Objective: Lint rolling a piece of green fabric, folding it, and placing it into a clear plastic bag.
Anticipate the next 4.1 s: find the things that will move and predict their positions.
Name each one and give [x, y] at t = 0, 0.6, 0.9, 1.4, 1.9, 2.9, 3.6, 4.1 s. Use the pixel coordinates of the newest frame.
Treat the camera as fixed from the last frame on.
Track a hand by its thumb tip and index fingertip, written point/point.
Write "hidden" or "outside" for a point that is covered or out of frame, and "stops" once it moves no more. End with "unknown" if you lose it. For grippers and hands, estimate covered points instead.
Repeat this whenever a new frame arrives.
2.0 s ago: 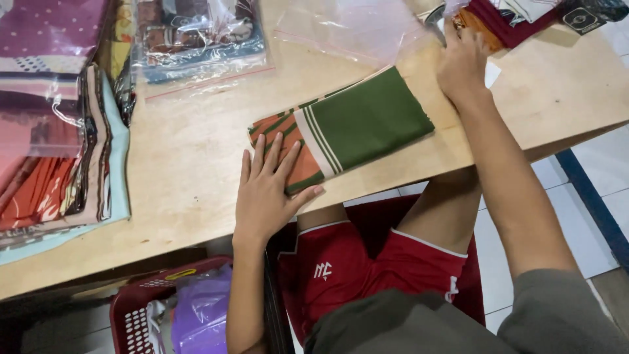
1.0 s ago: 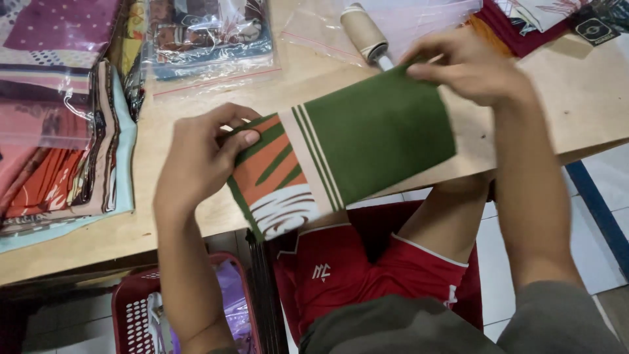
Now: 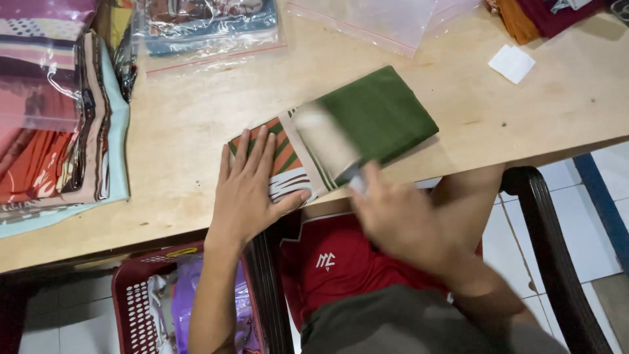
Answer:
lint roller: [336, 152] [414, 122] [420, 117] [405, 98] [418, 111] [281, 171] [400, 108] [354, 139]
left hand: [306, 193]/[271, 135] [301, 195]/[268, 133] [301, 197]/[268, 134] [302, 197]/[269, 134] [303, 197]/[268, 134] [292, 203]/[227, 150] [291, 206]/[246, 154] [276, 202]/[250, 154]
right hand: [352, 192]/[368, 181] [420, 156]/[437, 157] [432, 145]/[440, 159] [412, 128]/[427, 134] [426, 142]/[442, 147] [303, 219]/[306, 190] [407, 152]/[417, 136] [372, 201]/[376, 167]

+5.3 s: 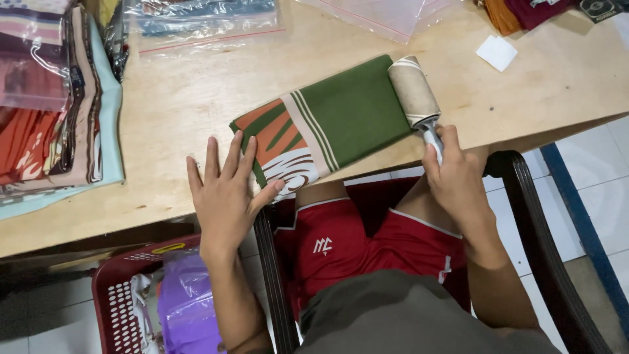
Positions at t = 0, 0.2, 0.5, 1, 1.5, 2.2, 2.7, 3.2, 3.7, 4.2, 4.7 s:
lint roller: [419, 103] [393, 114] [289, 166] [406, 101] [356, 114] [403, 80] [293, 151] [397, 96] [353, 108] [368, 95] [331, 136]
left hand: [283, 184]/[253, 138] [283, 185]/[253, 139] [284, 185]/[253, 147] [284, 187]/[251, 138] [286, 186]/[249, 126] [284, 188]/[241, 120] [283, 190]/[242, 121] [284, 190]/[241, 122] [295, 189]/[271, 125] [293, 184]/[274, 137] [292, 182]/[263, 146]
right hand: [430, 146]/[433, 132] [408, 165]/[411, 145] [316, 211]/[316, 187] [416, 144]/[422, 132] [378, 168]/[378, 144] [411, 123]/[418, 106] [327, 197]/[329, 193] [408, 139]/[414, 123] [373, 158]/[374, 137] [384, 140]/[391, 119] [360, 186]/[357, 163]

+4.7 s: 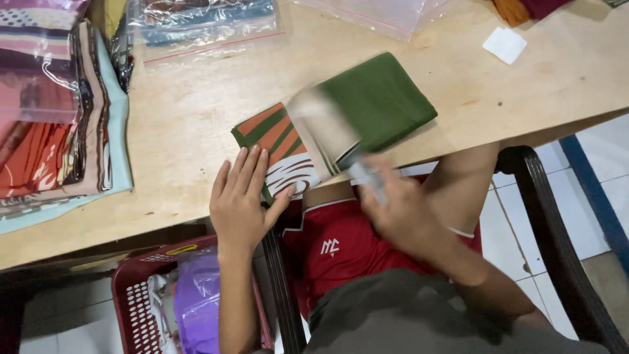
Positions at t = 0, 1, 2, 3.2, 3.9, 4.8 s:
lint roller: [334, 140] [321, 148] [406, 83] [400, 99] [260, 156] [247, 197]
left hand: [296, 187]/[267, 152] [303, 146]/[277, 112] [293, 147]/[268, 119] [295, 151]/[273, 125] [204, 201]/[192, 175] [186, 251]/[175, 229]
right hand: [364, 190]/[362, 166] [347, 196]/[342, 173] [418, 131]/[420, 106] [407, 161]/[408, 135] [286, 209]/[271, 192] [286, 246]/[267, 231]

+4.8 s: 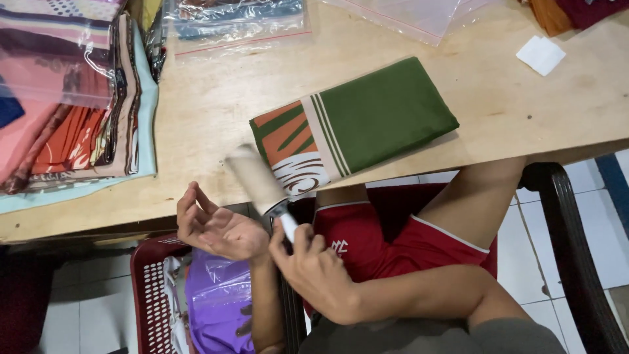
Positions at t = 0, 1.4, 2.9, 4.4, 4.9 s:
lint roller: [263, 189] [350, 176] [437, 57] outside outside
left hand: [201, 235]/[193, 213] [288, 110]/[273, 65] [372, 198]/[386, 156] [375, 175]/[373, 138] [368, 169]/[355, 137]
right hand: [297, 240]/[279, 223] [403, 141]/[375, 145] [479, 54]/[463, 43] outside unknown

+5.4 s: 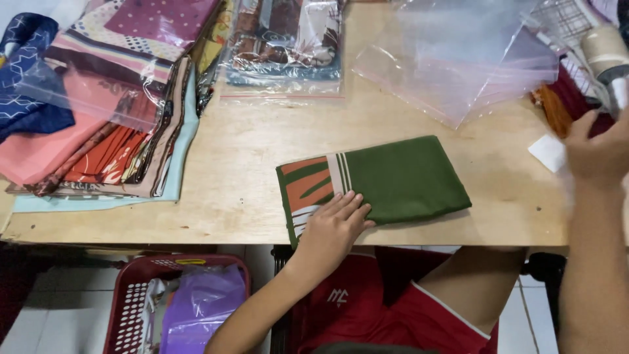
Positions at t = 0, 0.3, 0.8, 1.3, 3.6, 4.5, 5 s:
green patterned fabric: [371, 187] [370, 185] [374, 182] [365, 149] [461, 147] [420, 209] [457, 194]
clear plastic zip bag: [439, 59] [439, 59] [439, 59] [439, 59] [439, 59] [439, 59] [454, 34]
left hand: [371, 224]/[368, 208] [367, 209]/[362, 207] [353, 158]/[342, 147] [282, 95]/[289, 99] [458, 94]/[426, 42] [387, 177]/[378, 163] [402, 89]/[405, 88]
right hand: [594, 112]/[622, 96] [394, 225]/[395, 192] [424, 142]/[418, 142] [414, 76]/[410, 73] [482, 54]/[487, 69] [484, 183]/[485, 189] [527, 175]/[526, 182]

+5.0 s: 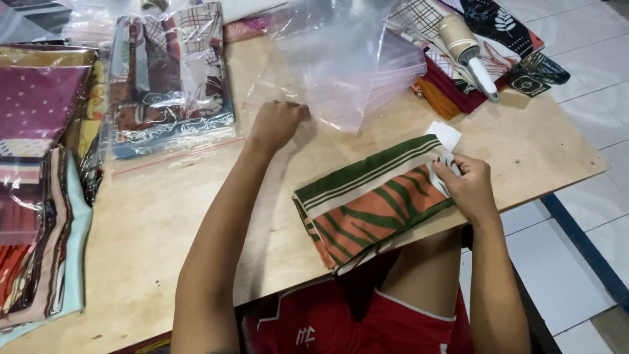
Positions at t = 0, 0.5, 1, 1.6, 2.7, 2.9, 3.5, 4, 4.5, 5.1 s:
green patterned fabric: [378, 202] [379, 201] [382, 194] [364, 213] [364, 213] [364, 213] [364, 213] [364, 213] [375, 198] [391, 214]
clear plastic zip bag: [319, 61] [256, 89] [190, 118] [192, 124] [223, 93] [210, 101] [171, 116] [204, 125] [215, 125] [206, 124]
left hand: [302, 115]/[305, 113] [203, 67]/[209, 67] [222, 159]/[227, 155] [255, 158]/[251, 166] [235, 161]/[243, 153] [235, 160]/[235, 148] [179, 151]/[182, 139] [208, 157]/[218, 145] [277, 170]/[257, 140] [407, 181]/[405, 137]
right hand: [432, 165]/[434, 171] [436, 166]/[453, 185] [434, 170]/[439, 167] [245, 153]/[261, 162] [211, 82]/[183, 65] [195, 114]/[158, 72] [195, 172]/[187, 156] [301, 205]/[292, 184] [440, 177]/[449, 173] [446, 132]/[445, 121]

